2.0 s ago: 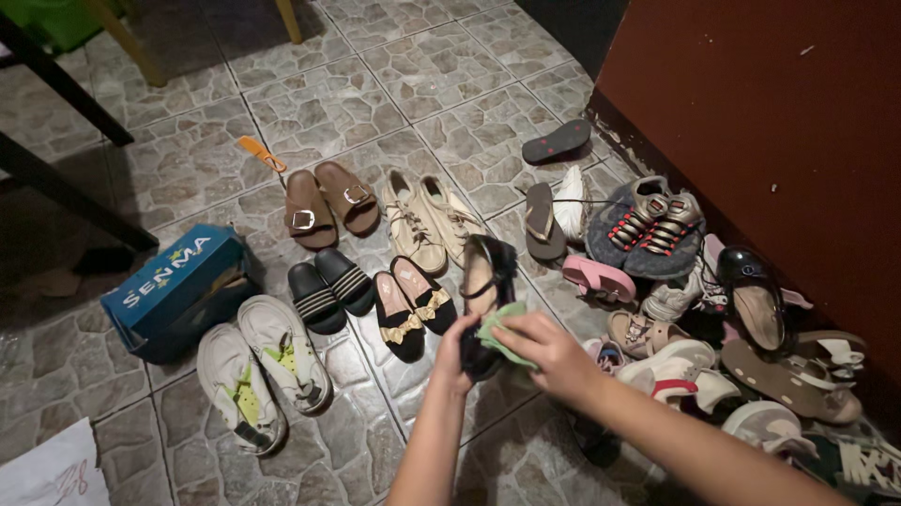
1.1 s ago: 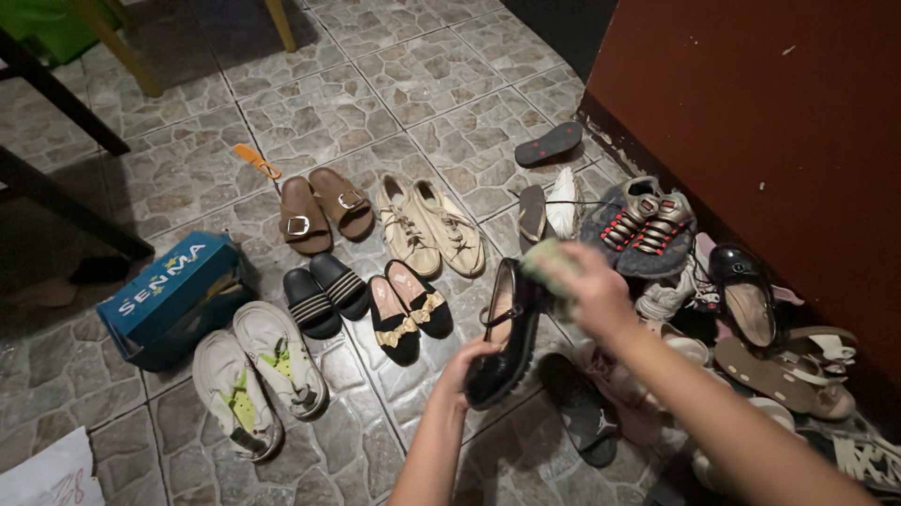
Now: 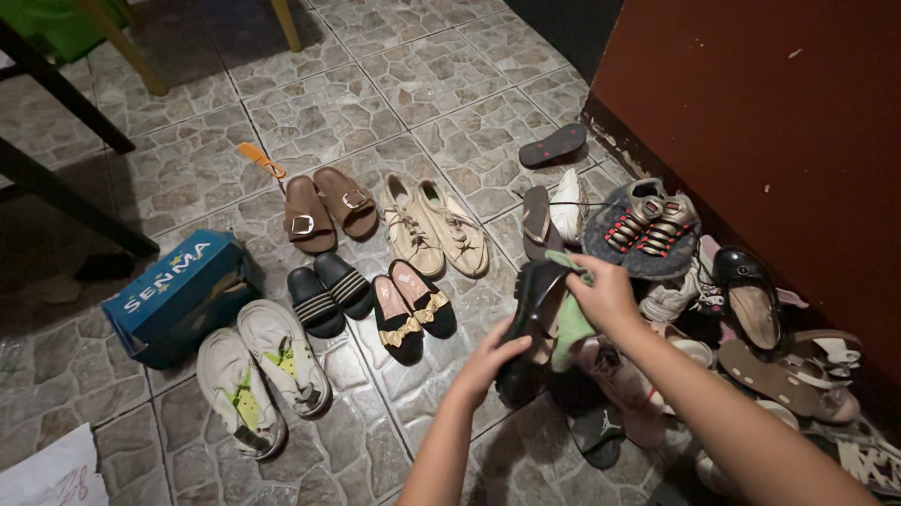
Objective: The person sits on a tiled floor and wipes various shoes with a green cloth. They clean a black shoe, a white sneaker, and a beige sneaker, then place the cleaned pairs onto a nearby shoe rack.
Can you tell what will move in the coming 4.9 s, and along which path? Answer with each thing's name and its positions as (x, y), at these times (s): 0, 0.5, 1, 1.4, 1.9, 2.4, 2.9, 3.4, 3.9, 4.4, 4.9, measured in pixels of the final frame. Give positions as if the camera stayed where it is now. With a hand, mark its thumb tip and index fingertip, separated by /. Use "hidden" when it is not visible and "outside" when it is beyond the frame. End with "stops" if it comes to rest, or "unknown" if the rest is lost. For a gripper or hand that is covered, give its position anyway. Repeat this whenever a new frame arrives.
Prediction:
black Mary Jane shoe: (529, 330) (507, 333) (515, 339) (523, 348) (507, 337) (506, 325) (481, 301) (471, 301) (483, 303) (505, 316) (499, 316)
green cloth: (570, 316) (546, 277) (562, 279) (569, 281) (561, 281) (535, 333) (502, 352) (511, 360) (512, 333) (547, 294) (561, 334)
left hand: (526, 339)/(522, 316) (501, 332)/(497, 312) (511, 339)/(511, 313) (518, 347)/(519, 318) (500, 335)/(506, 313) (491, 322)/(489, 302) (469, 312)/(461, 295) (455, 308)/(478, 307) (464, 311)/(490, 303) (480, 316)/(508, 313) (467, 316)/(514, 315)
right hand: (569, 275)/(568, 255) (565, 301)/(534, 283) (575, 298)/(535, 283) (570, 301)/(534, 290) (556, 318)/(527, 304) (539, 317)/(516, 291) (516, 365)/(487, 333) (527, 353)/(496, 335) (539, 355)/(497, 333) (548, 327)/(516, 305) (567, 326)/(543, 305)

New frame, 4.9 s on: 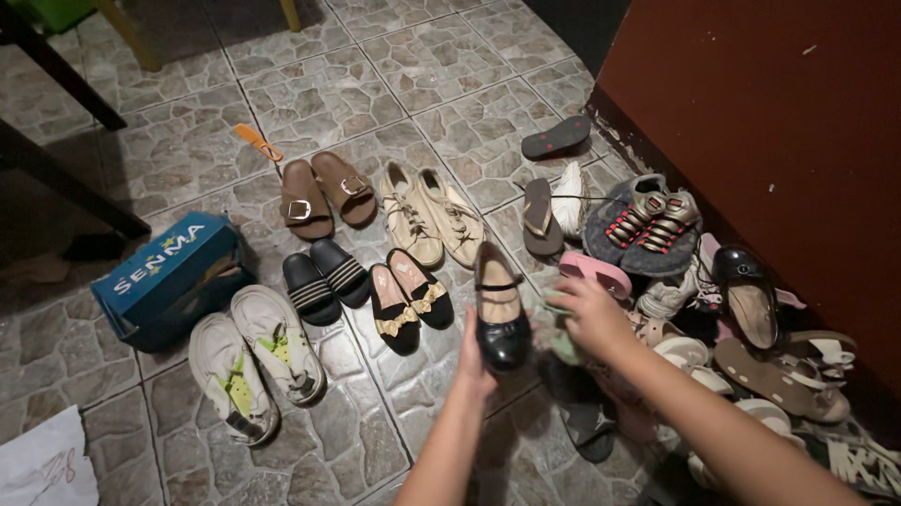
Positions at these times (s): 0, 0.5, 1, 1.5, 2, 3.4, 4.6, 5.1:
black Mary Jane shoe: (500, 306) (505, 295) (485, 258) (508, 253) stops
black Mary Jane shoe with toe buckle: (748, 298) (748, 298) (748, 298) (748, 298) (747, 296) (460, 266) (467, 292) (457, 292)
green cloth: (562, 326) (541, 377) (521, 320) (553, 304) (677, 338) (502, 366) (538, 356) (529, 367)
left hand: (467, 306)/(515, 306) (484, 304)/(503, 306) (472, 303)/(465, 295) (496, 298)/(495, 289) (610, 313)/(603, 295) (460, 285)/(467, 269) (466, 303)/(478, 287) (466, 303)/(484, 287)
right hand: (568, 318)/(545, 296) (504, 350)/(515, 317) (496, 304)/(499, 274) (544, 275)/(542, 251) (708, 301)/(724, 278) (495, 326)/(479, 283) (511, 318)/(497, 271) (507, 316)/(504, 311)

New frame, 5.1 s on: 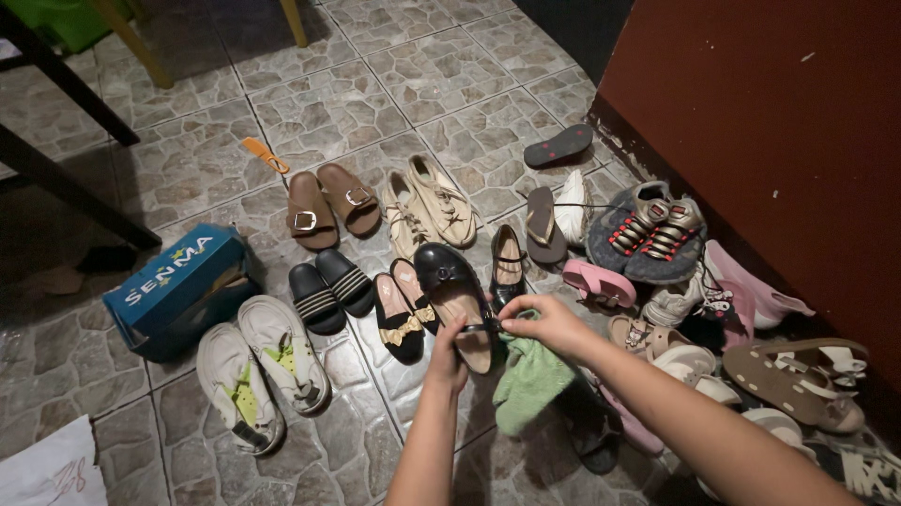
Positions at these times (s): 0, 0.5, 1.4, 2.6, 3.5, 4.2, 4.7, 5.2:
black Mary Jane shoe with toe buckle: (456, 304) (462, 311) (464, 309) (467, 313) (510, 334) (502, 336) (507, 345) (508, 348)
green cloth: (529, 378) (527, 371) (528, 374) (540, 375) (530, 277) (554, 256) (514, 296) (519, 295)
left hand: (464, 314)/(482, 298) (477, 324)/(487, 307) (474, 326)/(478, 304) (471, 326)/(473, 310) (507, 353)/(499, 316) (513, 347)/(499, 317) (517, 360)/(497, 311) (519, 367)/(499, 315)
right hand: (506, 327)/(504, 322) (504, 321)/(504, 317) (507, 318)/(502, 320) (503, 331)/(506, 314) (534, 266)/(543, 243) (576, 285)/(550, 244) (542, 312)/(500, 298) (538, 317)/(505, 299)

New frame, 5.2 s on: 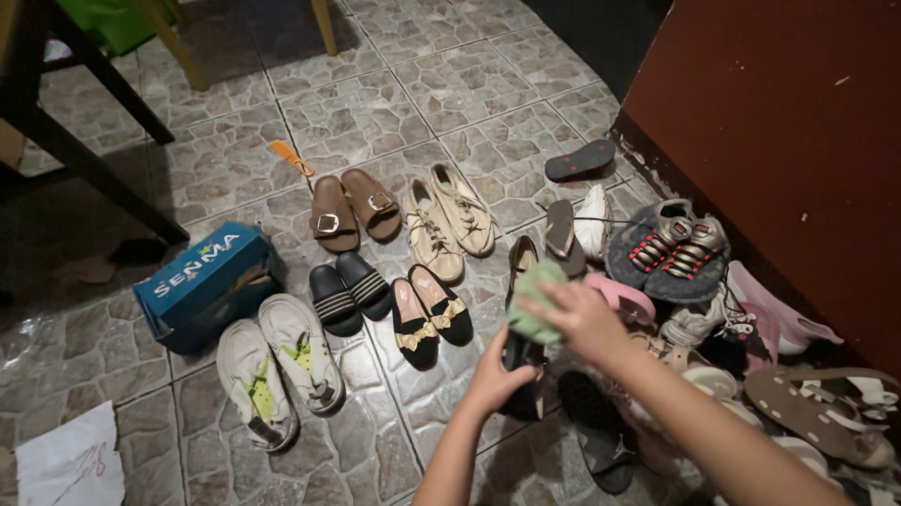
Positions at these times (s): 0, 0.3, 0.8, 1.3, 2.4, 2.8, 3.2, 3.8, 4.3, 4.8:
black Mary Jane shoe with toe buckle: (524, 353) (527, 350) (524, 343) (517, 346) (496, 338) (490, 339) (487, 324) (504, 332) (473, 321) (457, 322)
green cloth: (536, 302) (565, 284) (587, 289) (544, 286) (524, 306) (539, 310) (521, 307) (520, 281) (498, 369) (496, 355)
left hand: (533, 374)/(515, 322) (536, 376)/(509, 319) (522, 359)/(520, 328) (509, 361)/(519, 328) (474, 333)/(510, 332) (467, 332)/(507, 331) (497, 343)/(479, 314) (477, 320)/(488, 303) (448, 323)/(463, 312) (438, 318)/(451, 312)
right hand: (554, 325)/(522, 305) (582, 311)/(559, 272) (599, 297)/(590, 257) (573, 317)/(537, 271) (556, 343)/(525, 294) (555, 330)/(529, 283) (549, 339)/(513, 299) (547, 311)/(519, 268) (510, 393)/(505, 376) (516, 386)/(484, 351)

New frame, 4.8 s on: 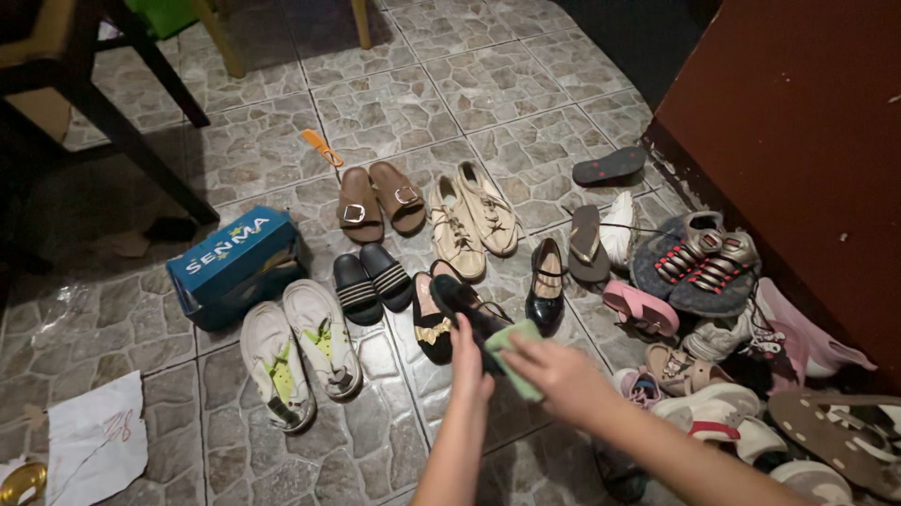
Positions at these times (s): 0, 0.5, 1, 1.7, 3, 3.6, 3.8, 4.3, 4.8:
black Mary Jane shoe with toe buckle: (476, 320) (487, 321) (489, 321) (501, 329) (522, 347) (515, 340) (509, 336) (496, 337) (530, 375)
green cloth: (517, 357) (519, 356) (523, 359) (562, 306) (525, 317) (539, 306) (574, 296) (564, 312) (605, 390)
left hand: (457, 315)/(469, 311) (475, 321)/(497, 312) (479, 315)/(500, 310) (489, 336)/(513, 335) (507, 339)/(510, 330) (498, 341)/(517, 337) (492, 345)/(510, 344) (481, 339)/(509, 342) (505, 353)/(529, 369)
right hand: (535, 390)/(505, 352) (539, 389)/(503, 345) (549, 382)/(516, 344) (586, 336)/(556, 287) (540, 344)/(510, 320) (573, 327)/(539, 286) (591, 319)/(566, 273) (587, 335)/(561, 308) (582, 318)/(569, 328)

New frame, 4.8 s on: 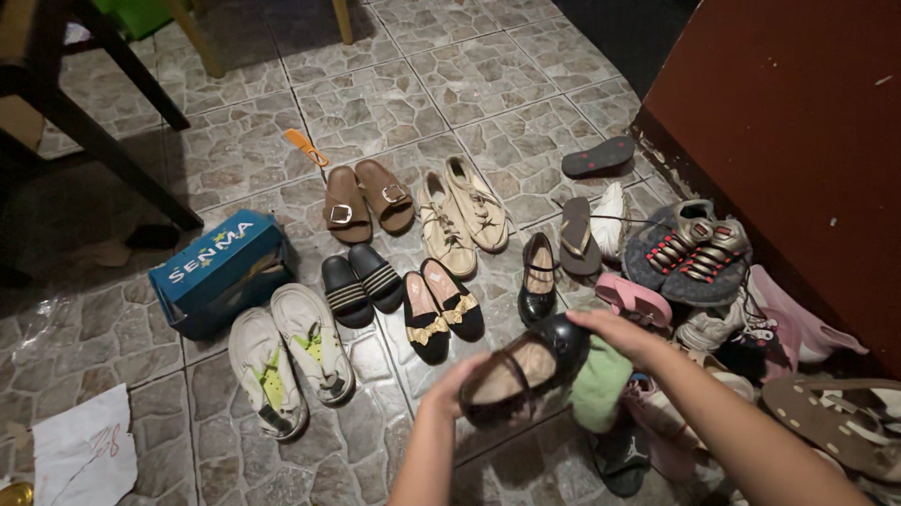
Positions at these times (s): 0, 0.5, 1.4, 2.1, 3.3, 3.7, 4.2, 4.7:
black Mary Jane shoe: (538, 280) (538, 280) (538, 280) (538, 280) (538, 280) (538, 280) (538, 280) (541, 256)
black Mary Jane shoe with toe buckle: (524, 371) (492, 329) (494, 366) (503, 386) (505, 379) (505, 339) (502, 334) (492, 300)
green cloth: (598, 384) (582, 396) (537, 304) (523, 341) (526, 326) (539, 327) (525, 348) (559, 349)
left hand: (497, 350)/(522, 366) (457, 311)/(469, 305) (477, 322)/(504, 334) (498, 343)/(513, 356) (498, 348)/(508, 357) (489, 321)/(500, 321) (486, 315)/(492, 316) (482, 309)/(475, 294)
right hand: (574, 313)/(562, 323) (560, 365)/(562, 343) (552, 334)/(525, 294) (551, 366)/(510, 323) (558, 346)/(524, 304) (555, 335)/(535, 299) (546, 361)/(515, 329) (548, 333)/(543, 313)

